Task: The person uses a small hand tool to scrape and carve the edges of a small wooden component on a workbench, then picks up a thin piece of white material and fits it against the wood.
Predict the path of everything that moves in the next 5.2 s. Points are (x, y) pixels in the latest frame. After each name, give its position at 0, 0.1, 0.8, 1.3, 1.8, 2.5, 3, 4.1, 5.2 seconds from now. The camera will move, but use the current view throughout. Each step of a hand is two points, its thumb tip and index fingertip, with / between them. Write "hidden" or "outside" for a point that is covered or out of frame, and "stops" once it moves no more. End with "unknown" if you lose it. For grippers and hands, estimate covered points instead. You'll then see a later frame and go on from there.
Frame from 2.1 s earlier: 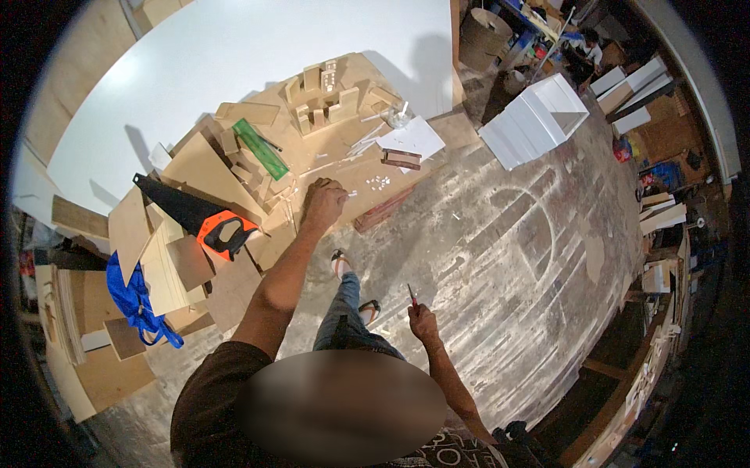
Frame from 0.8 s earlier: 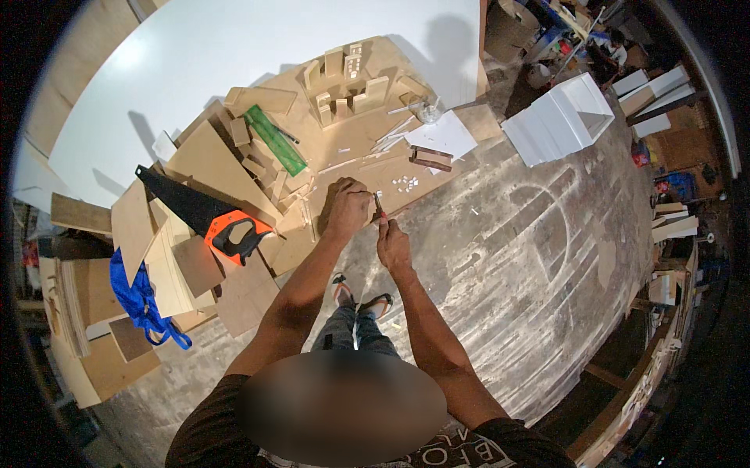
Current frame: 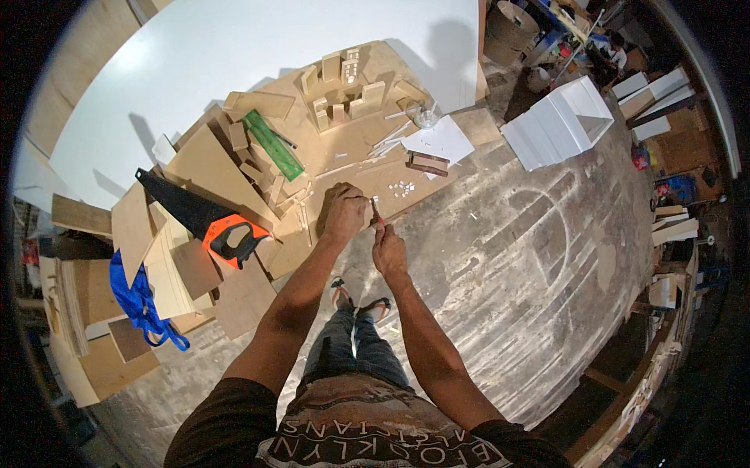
red utility knife: (377, 216) (378, 217) (378, 218) (377, 220) (376, 222) (375, 217) (399, 218) (375, 196) (431, 286)
left hand: (364, 205)/(367, 203) (364, 204)/(366, 203) (365, 210)/(370, 202) (368, 217)/(370, 204) (368, 215)/(369, 207) (374, 218)/(371, 214) (367, 213)/(369, 206) stops
right hand: (378, 225)/(382, 224) (378, 225)/(382, 224) (378, 223)/(383, 228) (377, 222)/(382, 233) (374, 227)/(380, 233) (374, 221)/(380, 230) (385, 219)/(391, 218) (373, 202)/(373, 188) (422, 295)/(425, 288)

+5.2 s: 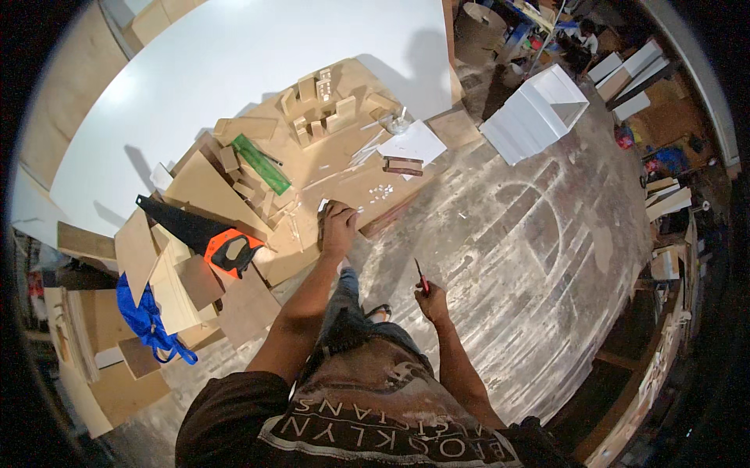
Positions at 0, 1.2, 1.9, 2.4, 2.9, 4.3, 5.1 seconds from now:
red utility knife: (423, 282) (370, 228) (369, 231) (369, 228) (367, 228) (366, 220) (425, 257)
left hand: (356, 217)/(354, 212) (356, 217)/(355, 213) (354, 217)/(356, 212) (355, 219)/(357, 212) (357, 224)/(357, 217) (355, 217)/(355, 216) (297, 207)/(301, 201)
right hand: (415, 291)/(418, 285) (371, 233)/(376, 235) (367, 233)/(377, 237) (370, 229)/(378, 241) (367, 232)/(377, 243) (366, 228)/(374, 232) (413, 262)/(422, 264)

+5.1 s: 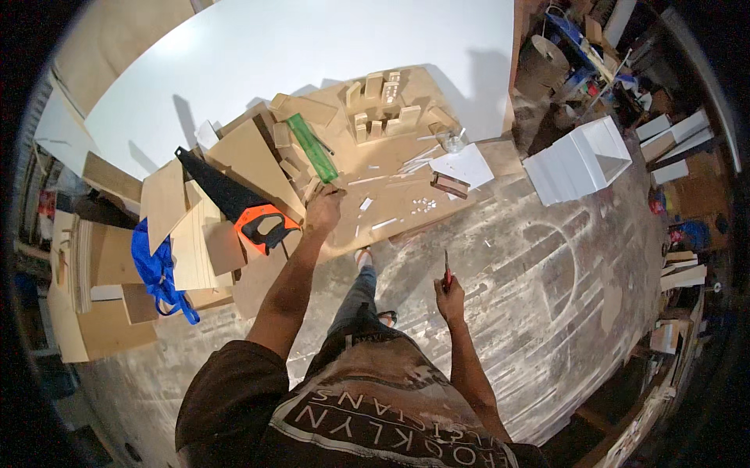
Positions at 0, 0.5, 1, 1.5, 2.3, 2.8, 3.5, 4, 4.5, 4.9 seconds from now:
red utility knife: (448, 276) (452, 304) (455, 317) (461, 325) (453, 342) (456, 345) (458, 353) (454, 351) (465, 355) (455, 362)
left hand: (337, 199)/(341, 194) (335, 190)/(336, 188) (334, 187)/(334, 180) (339, 178)/(340, 178) (394, 203)/(405, 194) (394, 219)/(395, 212) (410, 205)/(411, 202) (383, 218)/(384, 212) (405, 210)/(404, 204) (393, 212)/(392, 207)
right hand: (435, 278)/(443, 282) (440, 309)/(448, 313) (444, 321)/(451, 325) (449, 330)/(455, 335) (441, 347)/(448, 352) (443, 348)/(450, 355) (445, 355)/(452, 361) (442, 354)/(449, 359) (451, 358)/(457, 363) (442, 365)/(449, 370)

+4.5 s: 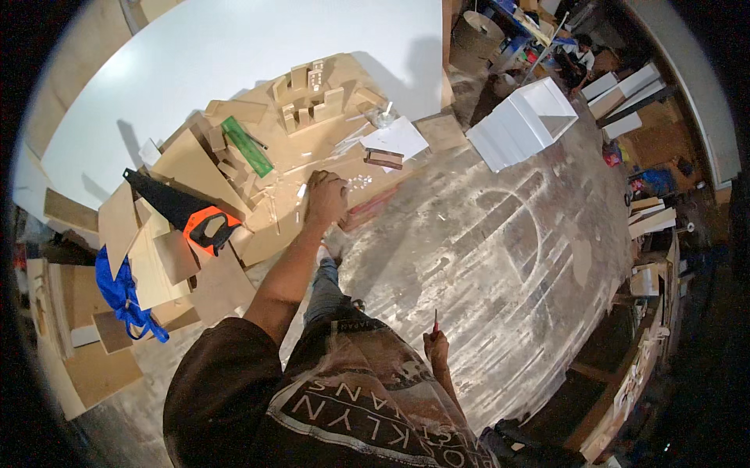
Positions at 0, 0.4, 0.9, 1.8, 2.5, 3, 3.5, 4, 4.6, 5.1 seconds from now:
red utility knife: (436, 328) (428, 337) (434, 330) (429, 333) (430, 339) (431, 331) (433, 349) (423, 306) (339, 214) (337, 214)
left hand: (343, 191)/(342, 185) (333, 195)/(332, 191) (323, 188)/(324, 184) (322, 181)/(325, 177) (337, 192)/(338, 190) (318, 209)/(318, 205) (316, 204)/(318, 201) (319, 205)/(322, 197) (316, 207)/(323, 200) (314, 209)/(325, 201)
right hand: (422, 333)/(431, 337) (415, 342)/(424, 346) (420, 334)/(427, 338) (417, 339)/(425, 342) (416, 345)/(425, 349) (419, 338)/(427, 341) (419, 354)/(428, 357) (407, 312)/(415, 317) (341, 219)/(344, 219) (336, 217)/(338, 221)

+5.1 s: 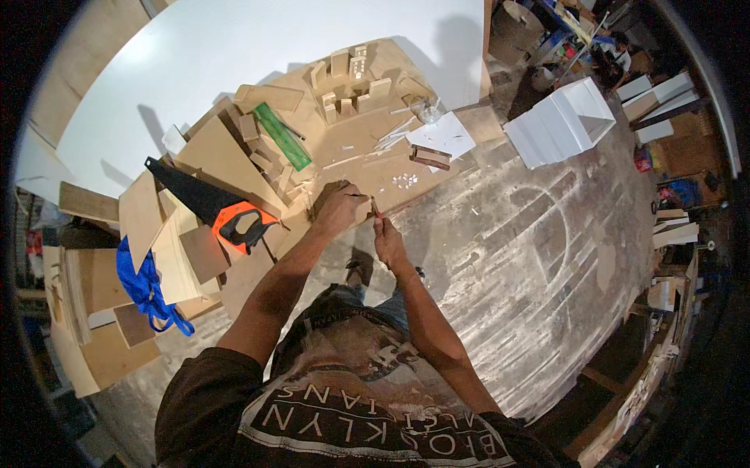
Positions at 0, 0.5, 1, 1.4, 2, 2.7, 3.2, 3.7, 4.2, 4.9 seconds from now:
red utility knife: (377, 213) (375, 214) (374, 216) (383, 224) (404, 219) (397, 232) (392, 241) (372, 222) stops
short thin white strip: (364, 199) (364, 199) (362, 200) (351, 191) (373, 227) hidden hidden hidden hidden hidden
left hand: (354, 206)/(366, 199) (358, 205)/(369, 200) (356, 205)/(369, 200) (348, 190)/(349, 183) (362, 224)/(362, 221) (352, 215)/(355, 209) (358, 211)/(359, 202) (360, 212)/(361, 208) stops
right hand: (377, 217)/(377, 219) (375, 218)/(378, 225) (372, 223)/(379, 230) (373, 225)/(381, 233) (382, 225)/(382, 235) (394, 235)/(390, 243) (390, 244)/(386, 253) (370, 226)/(372, 235) (370, 226)/(374, 238) (369, 231)/(376, 240)

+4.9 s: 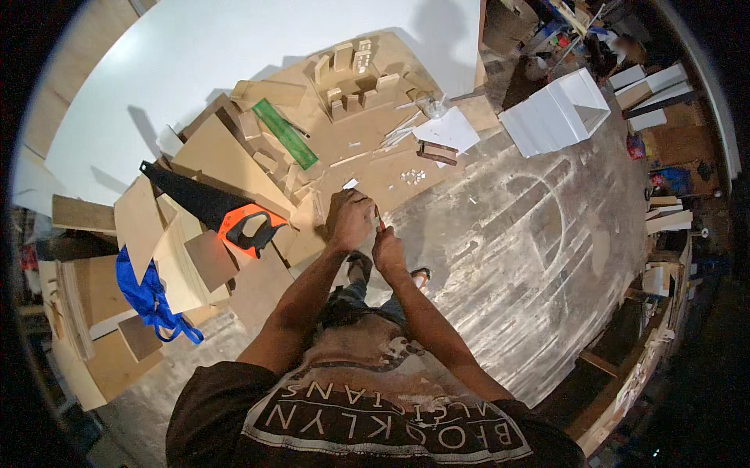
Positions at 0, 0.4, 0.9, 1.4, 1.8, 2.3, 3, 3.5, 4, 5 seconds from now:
red utility knife: (381, 223) (394, 242) (421, 209) (424, 224) (446, 275) (450, 291) (460, 293) (467, 291) (469, 287) (408, 219)
short thin white strip: hidden (369, 206) (389, 221) (395, 225) (371, 197) (379, 196) (388, 196) (386, 190) stops
left hand: (370, 209)/(372, 209) (369, 200)/(370, 194) (388, 215)/(389, 209) (392, 229)/(393, 226) (372, 197)/(372, 193) (375, 199)/(377, 194) (385, 202)/(384, 196) (379, 197)/(382, 192) stops
right hand: (378, 229)/(384, 237) (386, 243)/(392, 247) (403, 215)/(401, 221) (407, 235)/(407, 237) (431, 283)/(432, 285) (436, 300)/(436, 300) (446, 302)/(446, 303) (453, 302)/(454, 302) (456, 298)/(457, 299) (410, 222)/(411, 229)

